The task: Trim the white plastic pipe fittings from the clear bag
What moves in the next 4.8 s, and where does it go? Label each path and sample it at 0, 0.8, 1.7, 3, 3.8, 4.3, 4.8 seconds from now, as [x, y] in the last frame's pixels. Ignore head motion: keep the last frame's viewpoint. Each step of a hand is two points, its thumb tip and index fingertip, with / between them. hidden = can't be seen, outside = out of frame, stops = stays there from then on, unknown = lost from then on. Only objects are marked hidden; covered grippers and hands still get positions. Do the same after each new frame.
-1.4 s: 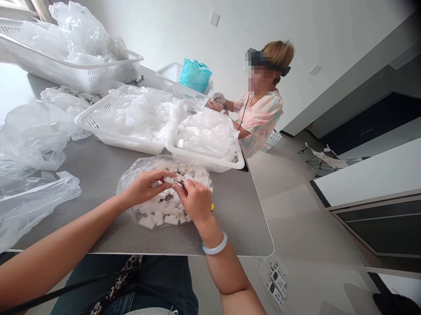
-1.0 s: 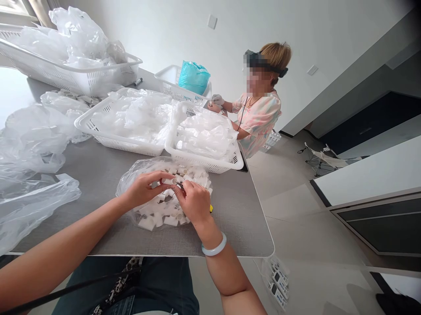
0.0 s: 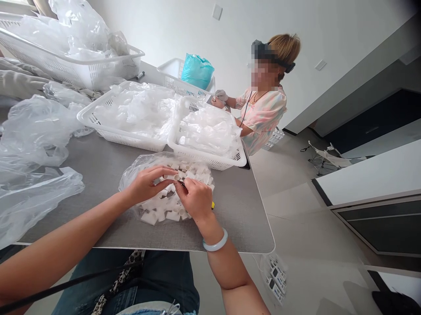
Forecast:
yellow and black utility knife: [196, 193] [197, 192] [196, 194] [184, 218] [182, 221] [191, 212] [190, 209]
right hand: [174, 181]/[184, 192] [175, 179]/[185, 189] [172, 183]/[183, 194] [163, 189]/[172, 199] [172, 176]/[175, 193] [173, 185]/[176, 197] [175, 188]/[181, 197]

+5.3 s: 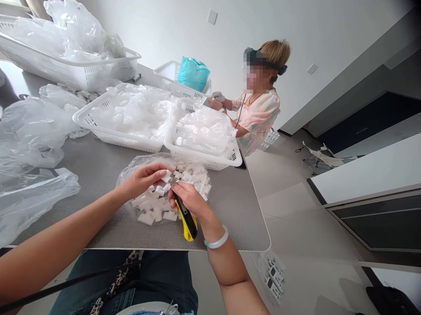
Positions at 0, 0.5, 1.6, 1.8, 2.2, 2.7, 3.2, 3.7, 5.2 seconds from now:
yellow and black utility knife: [185, 215] [189, 208] [188, 205] [189, 206] [190, 215] [181, 221] [186, 190] stops
left hand: [168, 172]/[172, 175] [169, 170]/[176, 172] [172, 173]/[176, 181] [172, 173]/[175, 182] [171, 173]/[175, 178] [168, 173]/[172, 170] [171, 175]/[172, 174] [173, 184]/[169, 178] [172, 179]/[176, 173]
right hand: [167, 183]/[170, 197] [176, 178]/[178, 190] [167, 185]/[177, 195] [169, 185]/[177, 195] [165, 189]/[175, 198] [167, 183]/[168, 195] [169, 180]/[179, 190] [173, 178]/[180, 189] [173, 180]/[182, 189]

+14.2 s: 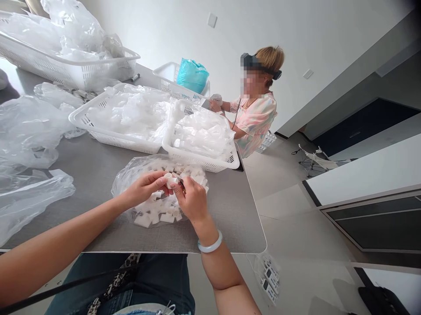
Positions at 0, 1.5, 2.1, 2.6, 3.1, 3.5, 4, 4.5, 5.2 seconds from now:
left hand: [169, 178]/[175, 185] [171, 177]/[165, 190] [171, 178]/[176, 179] [167, 181]/[174, 173] [168, 184]/[175, 175] [170, 178]/[174, 180] [171, 183]/[179, 184] [168, 181]/[174, 176] [169, 177]/[175, 174]

